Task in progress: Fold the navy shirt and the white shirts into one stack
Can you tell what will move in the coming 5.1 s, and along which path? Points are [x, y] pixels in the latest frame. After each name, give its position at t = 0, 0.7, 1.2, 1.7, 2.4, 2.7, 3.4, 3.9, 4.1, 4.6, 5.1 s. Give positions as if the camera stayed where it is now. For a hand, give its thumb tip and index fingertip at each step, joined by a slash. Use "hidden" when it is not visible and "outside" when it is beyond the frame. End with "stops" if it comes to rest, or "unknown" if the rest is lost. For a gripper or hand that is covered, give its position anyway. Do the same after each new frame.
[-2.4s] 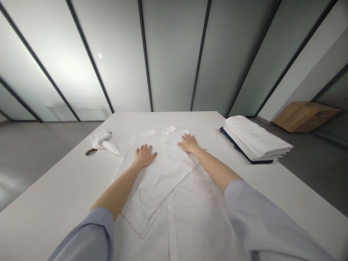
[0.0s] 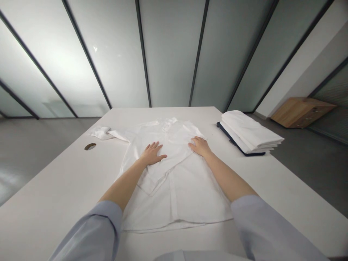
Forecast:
left hand: [166, 156]/[162, 146] [163, 152]/[162, 146] [147, 142]/[145, 137] [127, 139]/[121, 138] [116, 122]/[113, 115] [162, 150]/[166, 144] [149, 145]/[152, 143] [141, 142]/[141, 139] [140, 141]/[140, 138] [146, 146]/[150, 141] [148, 140]/[146, 138]
right hand: [189, 144]/[190, 141] [189, 144]/[190, 141] [190, 144]/[190, 140] [190, 144]/[190, 140] [189, 145]/[190, 140] [189, 145]/[189, 141] [197, 127]/[199, 124] [209, 131]/[208, 126] [209, 139]/[206, 135] [229, 151]/[219, 151] [215, 150]/[215, 154]

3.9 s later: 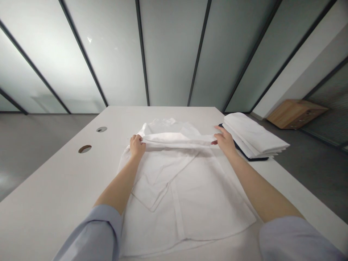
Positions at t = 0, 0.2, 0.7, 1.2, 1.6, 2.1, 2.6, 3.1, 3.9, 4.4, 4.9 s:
left hand: [141, 144]/[142, 141] [140, 144]/[140, 141] [146, 149]/[150, 144] [148, 143]/[146, 139] [146, 143]/[144, 142] [139, 138]/[140, 138] [138, 131]/[137, 130] [136, 129]/[134, 127] [139, 149]/[138, 143] [145, 146]/[140, 140] [153, 150]/[145, 140]
right hand: [213, 135]/[212, 130] [214, 144]/[211, 139] [235, 157]/[224, 157] [220, 156]/[219, 159] [194, 154]/[193, 148] [196, 159]/[195, 152] [195, 148]/[196, 147] [193, 148]/[192, 144] [194, 162]/[197, 165] [198, 168]/[201, 166] [201, 165]/[200, 160]

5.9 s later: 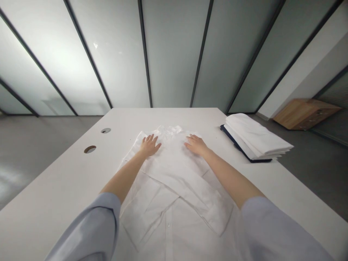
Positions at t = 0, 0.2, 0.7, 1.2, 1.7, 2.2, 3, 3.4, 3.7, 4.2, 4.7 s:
white button-up shirt: [171, 183] [171, 186] [172, 193] [172, 193] [171, 187] [171, 184] [173, 160] [172, 147] stops
left hand: [160, 145]/[158, 138] [160, 149]/[157, 142] [158, 139]/[153, 141] [160, 138]/[159, 135] [163, 139]/[162, 133] [171, 150]/[166, 142] [171, 149]/[167, 143] [172, 150]/[167, 142] [168, 148]/[165, 144] [165, 156]/[163, 149] [164, 154]/[161, 153]
right hand: [185, 144]/[186, 139] [184, 148]/[185, 141] [185, 139]/[184, 136] [183, 135]/[182, 136] [180, 140]/[180, 135] [175, 144]/[178, 137] [176, 149]/[181, 142] [178, 149]/[180, 142] [182, 155]/[184, 148] [189, 154]/[189, 149] [191, 154]/[191, 154]

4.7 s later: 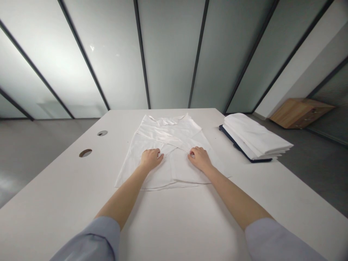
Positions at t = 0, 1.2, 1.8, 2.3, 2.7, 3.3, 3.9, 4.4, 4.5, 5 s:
white button-up shirt: [171, 146] [170, 138] [170, 137] [170, 137] [170, 138] [169, 149] [169, 157] [168, 152] stops
left hand: [162, 155]/[160, 155] [173, 173]/[171, 157] [170, 167]/[172, 165] [142, 166]/[152, 154] [129, 161]/[134, 162] [137, 145]/[139, 144] [129, 138]/[130, 139] [134, 136]/[133, 134] [135, 133]/[133, 129] [161, 144]/[152, 137]
right hand: [190, 155]/[190, 155] [181, 163]/[182, 160] [178, 169]/[180, 161] [205, 164]/[195, 156] [214, 162]/[204, 158] [200, 143]/[198, 143] [208, 134]/[206, 135] [200, 133]/[198, 132] [198, 131]/[199, 129] [175, 143]/[180, 137]

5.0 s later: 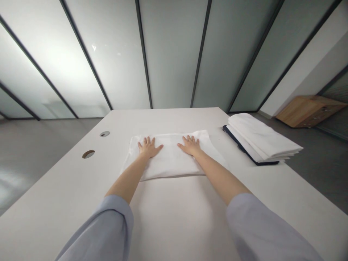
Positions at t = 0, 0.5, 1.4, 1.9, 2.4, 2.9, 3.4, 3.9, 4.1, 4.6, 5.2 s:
white button-up shirt: [171, 154] [172, 155] [171, 151] [172, 148] [172, 148] [172, 146] [172, 149] [176, 155] [175, 157] [175, 161] [174, 161]
left hand: [163, 145]/[154, 138] [154, 146]/[145, 139] [173, 157]/[165, 152] [171, 153]/[166, 147] [140, 158]/[135, 150] [155, 163]/[157, 155] [176, 171]/[172, 162] [157, 148]/[153, 145] [160, 149]/[157, 145] [155, 144]/[153, 138] [158, 153]/[158, 143]
right hand: [177, 144]/[182, 138] [190, 142]/[195, 136] [174, 156]/[177, 150] [175, 152]/[178, 146] [200, 157]/[202, 149] [202, 146]/[206, 137] [194, 145]/[195, 145] [193, 146]/[196, 148] [191, 147]/[193, 146] [194, 147]/[196, 141] [195, 153]/[190, 142]

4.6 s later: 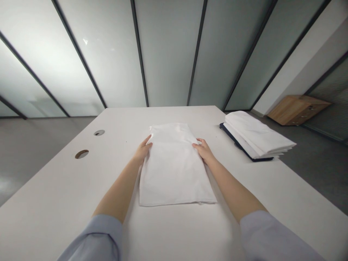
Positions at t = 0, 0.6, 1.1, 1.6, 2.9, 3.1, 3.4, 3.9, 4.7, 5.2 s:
white button-up shirt: [173, 159] [173, 160] [173, 159] [176, 153] [174, 143] [174, 144] [175, 144] [176, 143] [179, 140] [179, 140]
left hand: [154, 143]/[151, 136] [157, 152]/[156, 142] [152, 148]/[152, 144] [155, 129]/[150, 130] [163, 157]/[164, 148] [163, 159]/[166, 149] [163, 158]/[166, 151] [161, 158]/[163, 149] [152, 148]/[150, 142] [149, 146]/[151, 145]
right hand: [192, 145]/[195, 139] [194, 151]/[189, 140] [197, 146]/[194, 143] [203, 127]/[201, 126] [194, 156]/[189, 149] [191, 158]/[188, 153] [191, 161]/[187, 149] [192, 156]/[189, 149] [197, 153]/[194, 146] [197, 153]/[194, 146]

